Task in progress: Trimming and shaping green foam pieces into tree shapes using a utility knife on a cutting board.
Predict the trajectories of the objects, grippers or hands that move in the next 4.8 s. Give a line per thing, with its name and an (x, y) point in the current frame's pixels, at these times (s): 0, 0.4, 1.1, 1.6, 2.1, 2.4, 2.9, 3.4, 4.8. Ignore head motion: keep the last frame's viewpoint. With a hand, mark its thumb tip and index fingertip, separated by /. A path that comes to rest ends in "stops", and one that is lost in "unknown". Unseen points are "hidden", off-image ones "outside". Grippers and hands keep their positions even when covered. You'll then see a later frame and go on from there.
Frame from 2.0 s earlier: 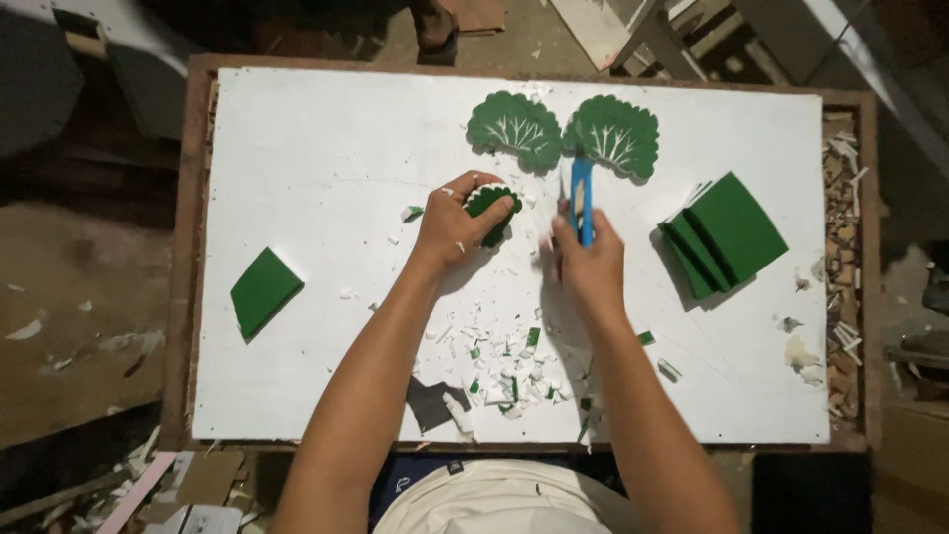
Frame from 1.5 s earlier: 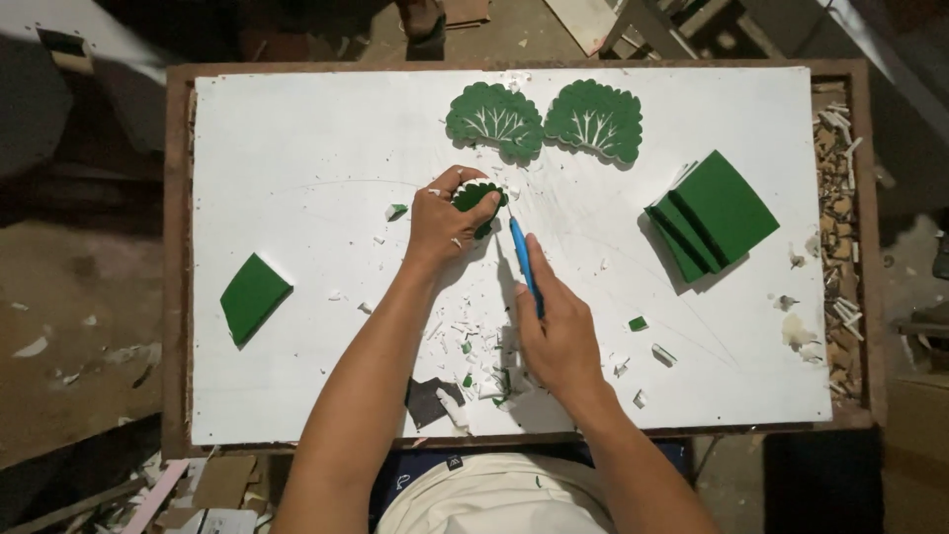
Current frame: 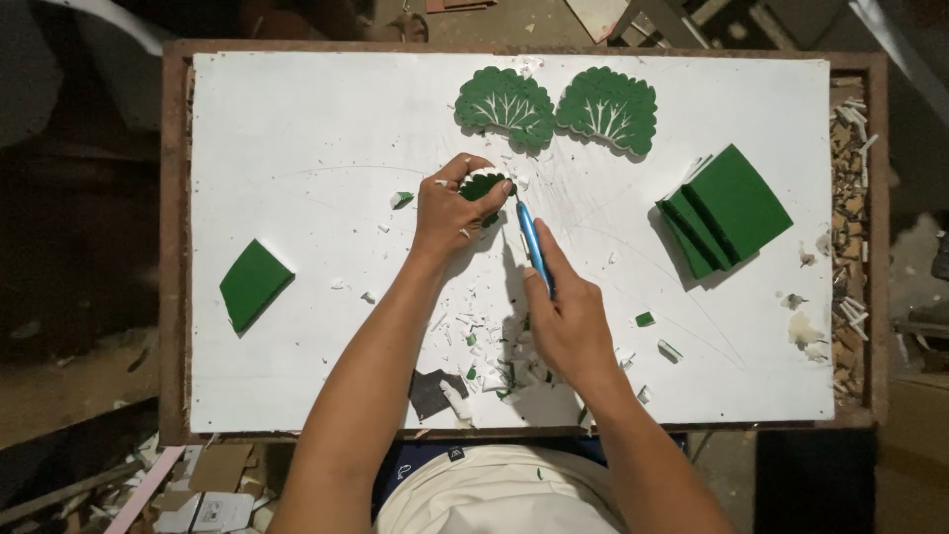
blue utility knife: (532, 245) (572, 184) (581, 192) (528, 267) (526, 268) (526, 264) (526, 254) (548, 231) (541, 247)
left hand: (512, 180)/(494, 173) (513, 193)/(495, 174) (498, 186)/(488, 149) (495, 188)/(482, 160) (496, 185)/(482, 157) (493, 186)/(482, 162) (495, 193)/(484, 168) (496, 192)/(485, 167) (515, 195)/(502, 180)
right hand: (531, 283)/(536, 233) (554, 209)/(550, 200) (565, 202)/(554, 213) (538, 253)/(506, 236) (535, 251)/(497, 237) (535, 246)/(496, 231) (533, 237)/(493, 226) (553, 239)/(541, 215) (549, 282)/(549, 237)

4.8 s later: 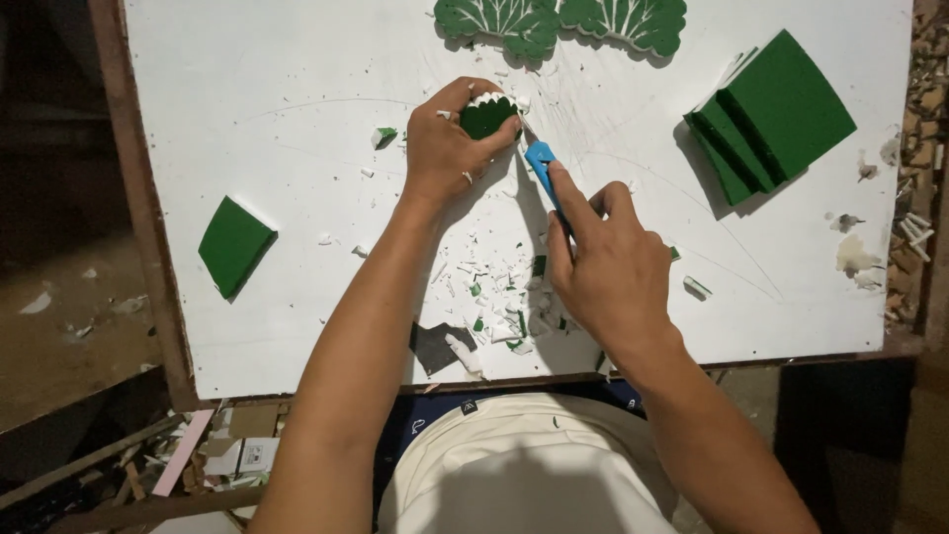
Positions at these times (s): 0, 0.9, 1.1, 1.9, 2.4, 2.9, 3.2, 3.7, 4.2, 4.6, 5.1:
blue utility knife: (547, 179) (559, 170) (553, 174) (546, 165) (567, 96) (585, 79) (596, 79) (599, 81) (589, 80) stops
small scalloped green foam tree piece: (488, 116) (489, 117) (489, 117) (489, 117) (482, 111) (498, 118) (504, 114) (504, 109) (496, 101) stops
left hand: (514, 118)/(498, 101) (516, 118)/(495, 99) (517, 118)/(498, 102) (518, 121)/(493, 98) (496, 115)/(487, 88) (429, 87)/(461, 54) (446, 150)/(438, 123) (498, 135)/(478, 83) (479, 130)/(465, 83) (482, 139)/(455, 63) (437, 130)/(442, 69)
right hand: (557, 220)/(555, 167) (564, 196)/(566, 148) (558, 202)/(561, 155) (552, 185)/(552, 146) (548, 126)/(546, 116) (542, 108)/(558, 101) (550, 103)/(564, 100) (550, 103)/(567, 98) (547, 107)/(564, 89) (540, 118)/(560, 91) (541, 115)/(560, 89)

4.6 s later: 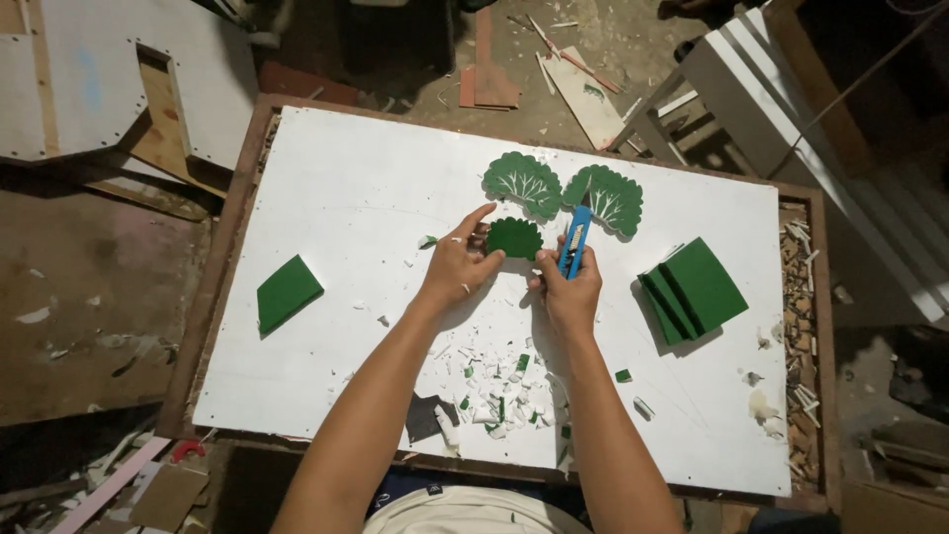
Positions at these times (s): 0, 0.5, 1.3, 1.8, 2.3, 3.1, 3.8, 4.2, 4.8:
blue utility knife: (574, 240) (576, 238) (572, 240) (567, 257) (566, 232) (625, 257) (583, 240) (556, 276) (533, 296)
small scalloped green foam tree piece: (513, 237) (517, 238) (507, 241) (506, 235) (498, 227) (560, 246) (526, 250) (519, 244) (519, 245)
left hand: (501, 258)/(494, 209) (475, 245)/(486, 210) (506, 251)/(502, 217) (490, 237)/(491, 212) (483, 230)/(485, 204) (527, 251)/(526, 220) (518, 270)/(510, 236) (512, 264)/(502, 240) (510, 263)/(501, 242)
right hand: (542, 255)/(558, 242) (544, 253)/(558, 241) (554, 249)/(552, 248) (552, 269)/(542, 268) (554, 244)/(546, 249) (585, 256)/(596, 262) (546, 251)/(557, 256) (536, 287)/(551, 266) (530, 312)/(532, 274)

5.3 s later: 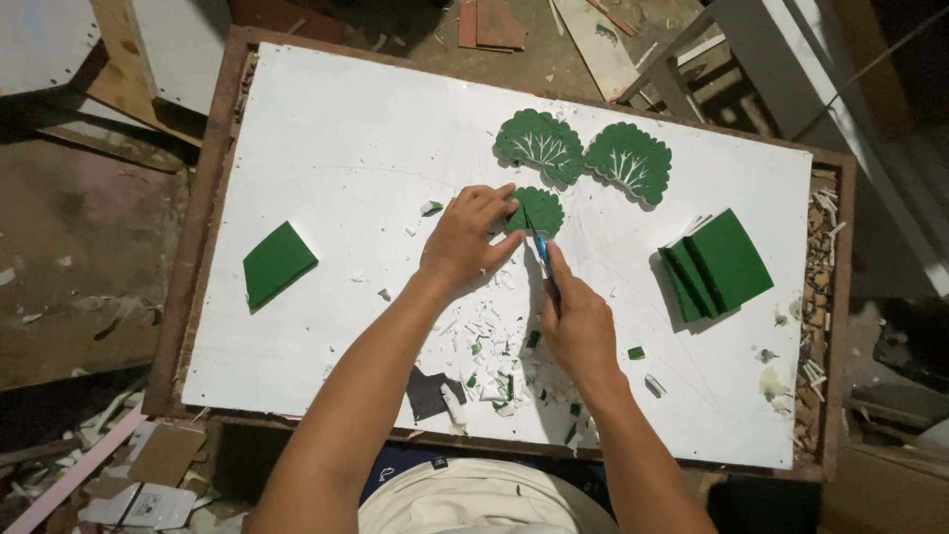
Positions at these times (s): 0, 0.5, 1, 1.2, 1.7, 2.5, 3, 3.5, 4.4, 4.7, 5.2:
blue utility knife: (547, 264) (544, 261) (541, 260) (541, 259) (541, 262) (541, 276) (547, 284) (543, 263) (542, 278) (559, 274) (546, 268)
right hand: (548, 289)/(549, 245) (550, 291)/(547, 247) (546, 292)/(545, 251) (546, 293)/(545, 249) (546, 291)/(545, 249) (547, 302)/(549, 262) (551, 321)/(555, 274) (545, 294)/(547, 250) (541, 312)/(547, 266) (559, 298)/(562, 256) (550, 288)/(549, 248)

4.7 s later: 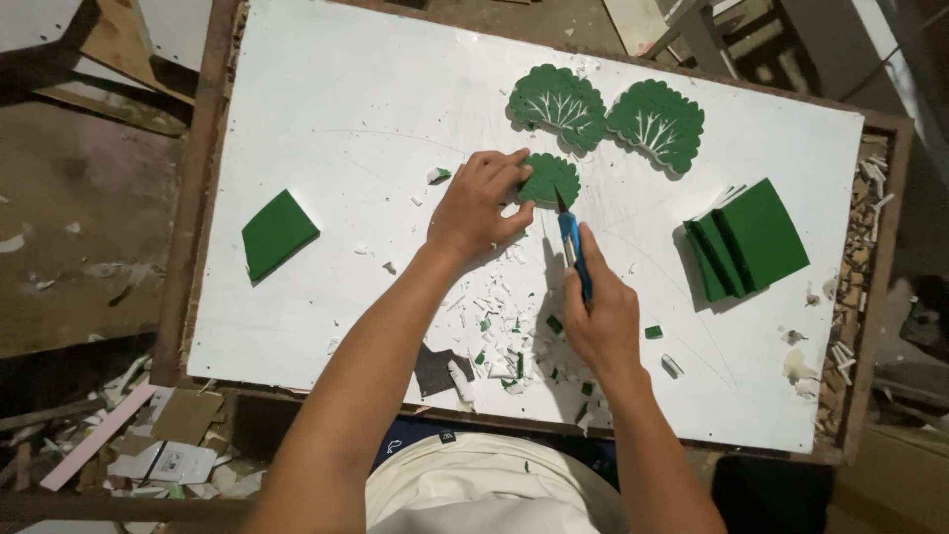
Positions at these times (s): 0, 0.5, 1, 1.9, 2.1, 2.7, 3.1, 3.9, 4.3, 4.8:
blue utility knife: (574, 249) (561, 242) (556, 236) (555, 245) (556, 248) (564, 252) (558, 242) (562, 255) (549, 239) (549, 239)
right hand: (573, 275)/(578, 229) (564, 264)/(564, 221) (555, 262)/(562, 220) (555, 274)/(562, 232) (557, 278)/(562, 235) (566, 277)/(569, 231) (559, 265)/(562, 220) (562, 284)/(566, 236) (550, 277)/(558, 228) (551, 277)/(558, 229)

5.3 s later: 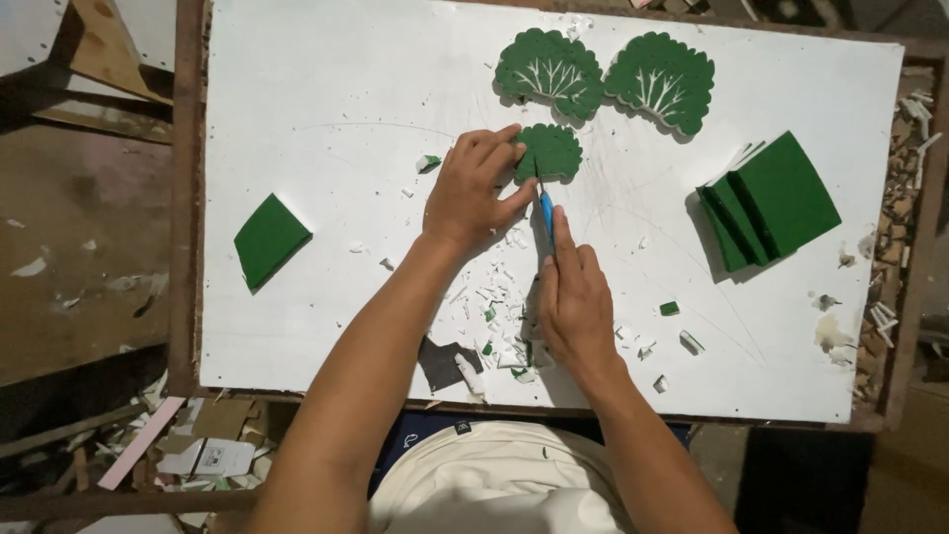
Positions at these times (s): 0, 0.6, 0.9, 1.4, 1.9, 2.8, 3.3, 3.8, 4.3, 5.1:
blue utility knife: (549, 221) (556, 230) (566, 236) (577, 246) (587, 165) (585, 166) (556, 237) stops
left hand: (540, 179)/(519, 159) (537, 178)/(519, 158) (534, 179)/(518, 160) (530, 182)/(525, 148) (543, 178)/(531, 164) (525, 187)/(512, 174) (523, 185)/(510, 173) (524, 185)/(511, 178) stops
right hand: (553, 262)/(558, 210) (564, 270)/(565, 221) (570, 262)/(572, 216) (573, 269)/(586, 224) (542, 201)/(580, 163) (558, 189)/(577, 167) (561, 268)/(555, 210) (560, 265)/(555, 208) (558, 264)/(558, 213) (560, 267)/(560, 218)

